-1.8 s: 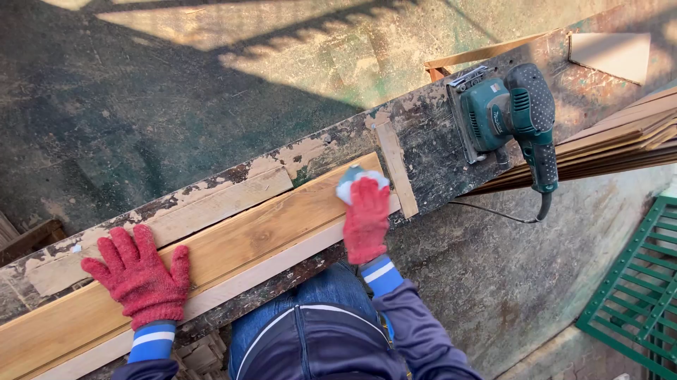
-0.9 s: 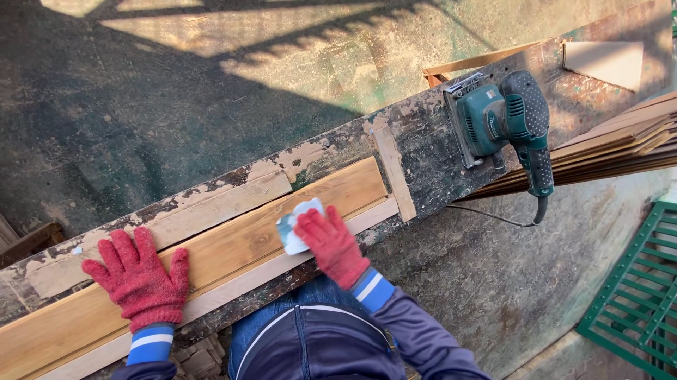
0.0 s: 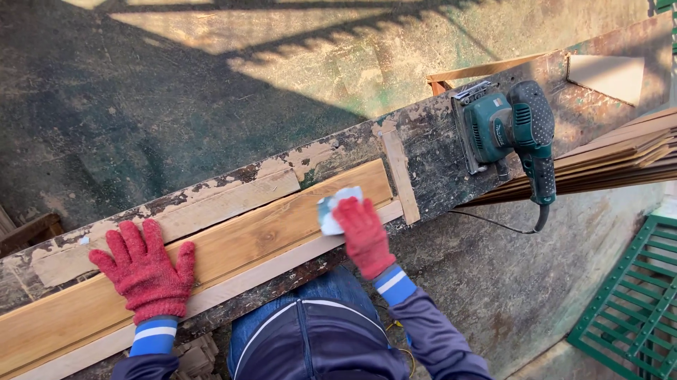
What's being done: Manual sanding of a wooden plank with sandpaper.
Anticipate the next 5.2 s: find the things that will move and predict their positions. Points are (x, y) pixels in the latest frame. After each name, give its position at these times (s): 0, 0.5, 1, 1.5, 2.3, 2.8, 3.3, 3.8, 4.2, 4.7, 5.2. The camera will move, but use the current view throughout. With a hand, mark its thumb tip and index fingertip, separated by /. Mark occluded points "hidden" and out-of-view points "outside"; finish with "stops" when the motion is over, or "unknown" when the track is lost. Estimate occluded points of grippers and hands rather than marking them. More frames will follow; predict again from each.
folded light-blue sandpaper: (340, 210) (356, 199) (349, 184) (370, 179) (291, 223) (367, 191) (295, 221) (319, 202) (312, 204) (342, 193) (358, 180)
left hand: (189, 244)/(146, 223) (189, 242)/(145, 222) (189, 244)/(145, 223) (189, 243)/(145, 222) (191, 243)/(146, 220) (193, 222)/(134, 240) (192, 215)/(146, 223) (189, 216)/(141, 225) stops
right hand: (346, 225)/(334, 207) (363, 214)/(352, 197) (352, 202)/(343, 180) (373, 198)/(366, 179) (306, 233)/(284, 223) (381, 197)/(355, 192) (309, 227)/(285, 227) (338, 206)/(309, 208) (331, 207)/(302, 211) (357, 197)/(329, 200) (372, 187)/(346, 185)

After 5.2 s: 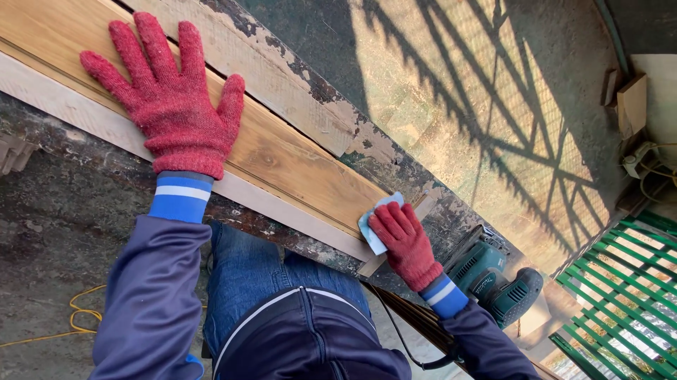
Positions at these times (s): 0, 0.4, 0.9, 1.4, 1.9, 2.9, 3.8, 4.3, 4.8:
folded light-blue sandpaper: (381, 222) (382, 214) (383, 212) (362, 206) (355, 212) (329, 206) (347, 230) (196, 127) hidden
left hand: (238, 77)/(184, 19) (241, 79)/(187, 20) (241, 79)/(190, 20) (243, 78)/(189, 18) (249, 82)/(198, 25) (178, 134)/(180, 75) (52, 74)/outside unknown
right hand: (381, 237)/(371, 215) (383, 228)/(373, 207) (379, 227)/(372, 204) (356, 214)/(352, 197) (347, 230)/(347, 201) (302, 199)/(334, 194) (323, 230)/(337, 216) (153, 132)/(194, 108) unknown

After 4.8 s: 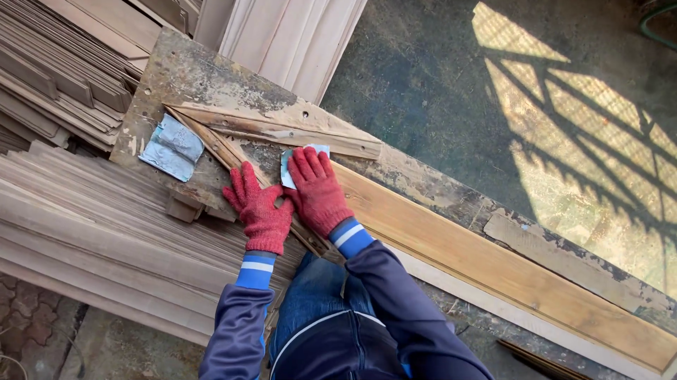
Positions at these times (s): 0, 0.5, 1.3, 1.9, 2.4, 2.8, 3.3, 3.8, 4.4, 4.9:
folded light-blue sandpaper: (303, 165) (509, 278) (415, 233) (375, 221) (382, 218) (359, 208) (427, 247) (352, 200) (309, 165) (447, 226)
left hand: (290, 198)/(283, 187) (291, 192)/(288, 183) (291, 189)/(288, 180) (291, 190)/(287, 184) (289, 187)/(282, 183) (291, 187)/(284, 181) (293, 186)/(282, 173) (293, 186)/(269, 155) (288, 192)/(282, 192) (289, 191)/(283, 192)
right hand: (285, 192)/(290, 157) (487, 293)/(502, 269) (411, 244)/(401, 231) (379, 238)/(365, 223) (381, 230)/(368, 217) (352, 223)/(343, 206) (421, 262)/(415, 240) (345, 222)/(343, 195) (295, 186)/(301, 156) (423, 225)/(441, 208)

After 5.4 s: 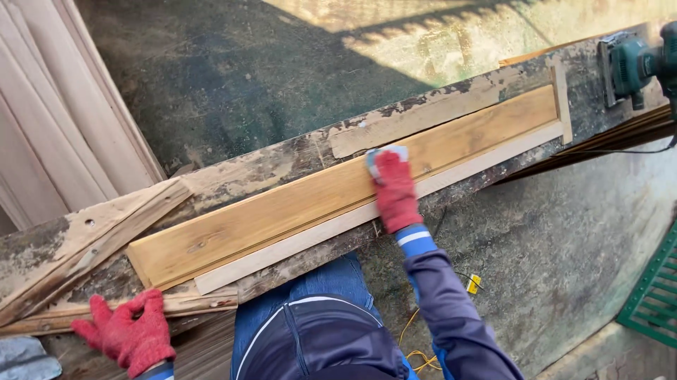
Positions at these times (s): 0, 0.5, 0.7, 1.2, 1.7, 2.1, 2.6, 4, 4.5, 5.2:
folded light-blue sandpaper: (386, 161) (336, 202) (436, 168) (429, 171) (432, 171) (406, 172) (374, 175) (394, 182) (433, 172) (454, 149)
left hand: (156, 295)/(148, 310) (174, 248)/(138, 241) (264, 179)/(222, 164) (268, 178)/(228, 161) (268, 180)/(226, 163) (262, 179)/(223, 161) (262, 181)/(225, 163) (256, 186)/(223, 167) (255, 186)/(226, 166) (332, 162)/(314, 143)
right hand: (377, 174)/(377, 154) (330, 221)/(327, 195) (420, 177)/(428, 159) (414, 184)/(421, 164) (417, 187)/(424, 165) (398, 180)/(393, 166) (372, 182)/(369, 163) (384, 198)/(389, 171) (419, 184)/(424, 161) (447, 158)/(450, 140)

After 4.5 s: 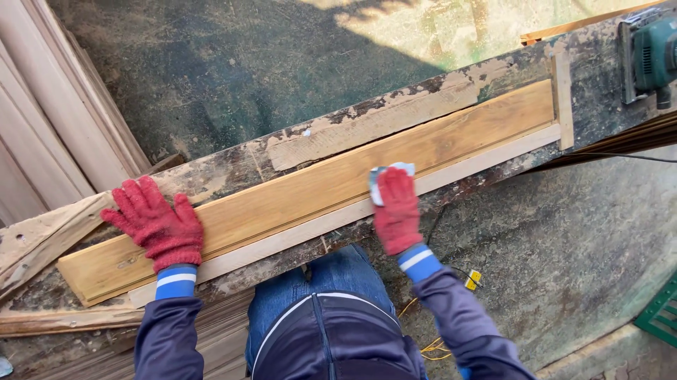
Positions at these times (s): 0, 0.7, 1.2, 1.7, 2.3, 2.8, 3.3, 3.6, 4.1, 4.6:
folded light-blue sandpaper: (390, 182) (419, 154) (503, 129) (501, 135) (258, 220) (309, 208) (373, 187) (337, 202) (383, 178) (365, 177)
left hand: (183, 196)/(146, 176) (270, 170)/(241, 152) (294, 170)/(264, 144) (292, 169)/(257, 147) (166, 213)/(114, 204) (168, 215)/(113, 203) stops
right hand: (376, 193)/(378, 170) (411, 164)/(413, 144) (483, 137)/(501, 120) (482, 145)/(490, 128) (265, 241)/(246, 217) (314, 225)/(298, 200) (365, 202)/(363, 182) (341, 216)/(328, 200) (373, 189)/(373, 171) (345, 193)/(341, 174)

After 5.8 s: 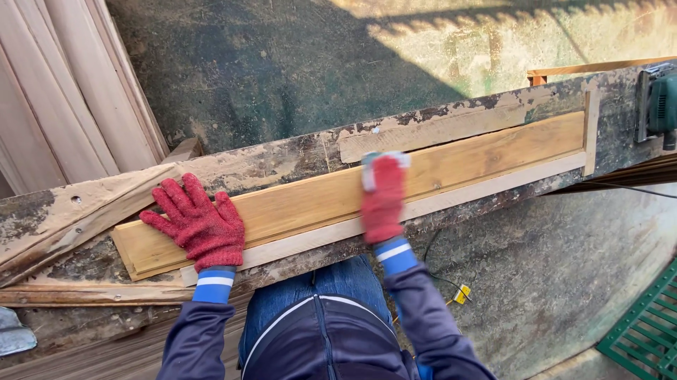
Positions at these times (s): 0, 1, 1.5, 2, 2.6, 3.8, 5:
folded light-blue sandpaper: (384, 169) (433, 159) (391, 191) (332, 215) (275, 220) (526, 151) (568, 136)
left hand: (224, 194)/(188, 176) (222, 190)/(186, 174) (222, 193)/(186, 176) (222, 192)/(185, 174) (221, 193)/(184, 176) (380, 153)/(371, 132) (438, 144)/(415, 121)
right hand: (367, 175)/(368, 156) (414, 171)/(427, 155) (378, 205)/(372, 186) (323, 230)/(317, 209) (292, 242)/(262, 220) (508, 163)/(528, 142) (561, 145)/(570, 125)

